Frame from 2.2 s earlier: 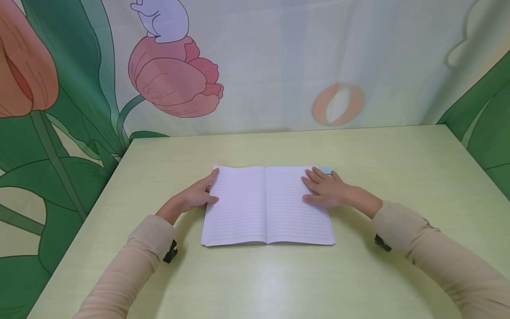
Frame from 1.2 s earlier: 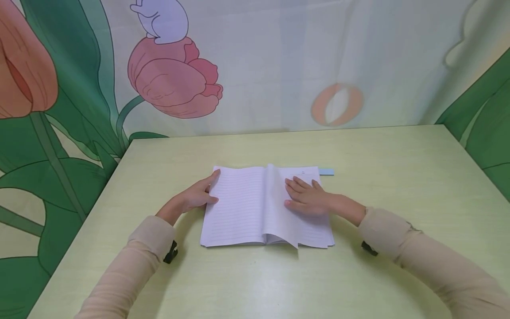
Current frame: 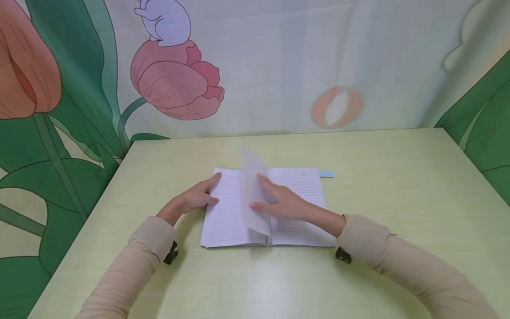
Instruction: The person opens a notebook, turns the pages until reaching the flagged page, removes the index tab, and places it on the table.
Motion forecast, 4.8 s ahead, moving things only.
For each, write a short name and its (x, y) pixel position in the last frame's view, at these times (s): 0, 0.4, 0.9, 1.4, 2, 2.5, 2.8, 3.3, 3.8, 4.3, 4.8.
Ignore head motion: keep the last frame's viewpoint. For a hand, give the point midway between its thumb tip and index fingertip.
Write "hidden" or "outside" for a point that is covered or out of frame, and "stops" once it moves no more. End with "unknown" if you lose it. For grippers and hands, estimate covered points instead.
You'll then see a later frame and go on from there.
right hand: (255, 185) (250, 224) (283, 212) (296, 186) (304, 180) (301, 186) (293, 194) (269, 201) unknown

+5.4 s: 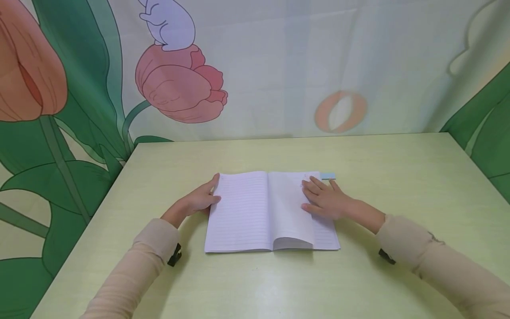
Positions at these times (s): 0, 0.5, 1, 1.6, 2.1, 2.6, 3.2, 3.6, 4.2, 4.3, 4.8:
right hand: (299, 193) (281, 205) (295, 172) (262, 225) (267, 219) (298, 186) (308, 185) (305, 189) (288, 196) (283, 198) (256, 215)

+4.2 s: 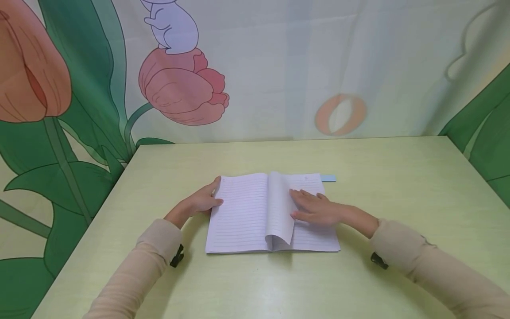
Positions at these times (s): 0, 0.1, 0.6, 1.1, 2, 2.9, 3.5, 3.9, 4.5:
right hand: (289, 198) (284, 199) (257, 217) unknown

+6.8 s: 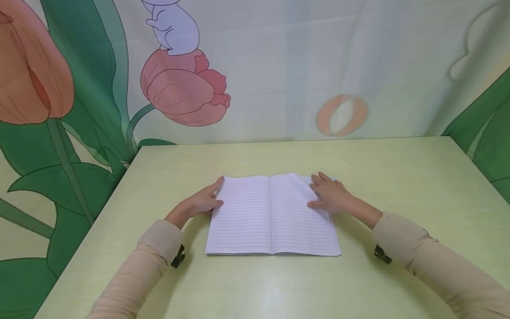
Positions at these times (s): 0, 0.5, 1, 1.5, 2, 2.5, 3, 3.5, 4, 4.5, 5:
right hand: (305, 191) (288, 179) (258, 208) (277, 201) (311, 192) (311, 193) (296, 201) (265, 226) (300, 195) (313, 192) (312, 192)

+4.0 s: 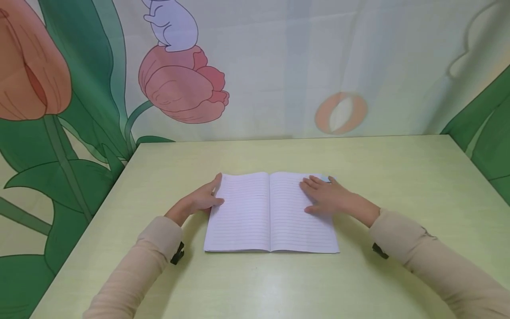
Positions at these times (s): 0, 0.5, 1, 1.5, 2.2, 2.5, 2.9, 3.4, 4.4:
right hand: (298, 194) (311, 190) (311, 191) (305, 196) (264, 218) (263, 223) (297, 199) (312, 189) (285, 207)

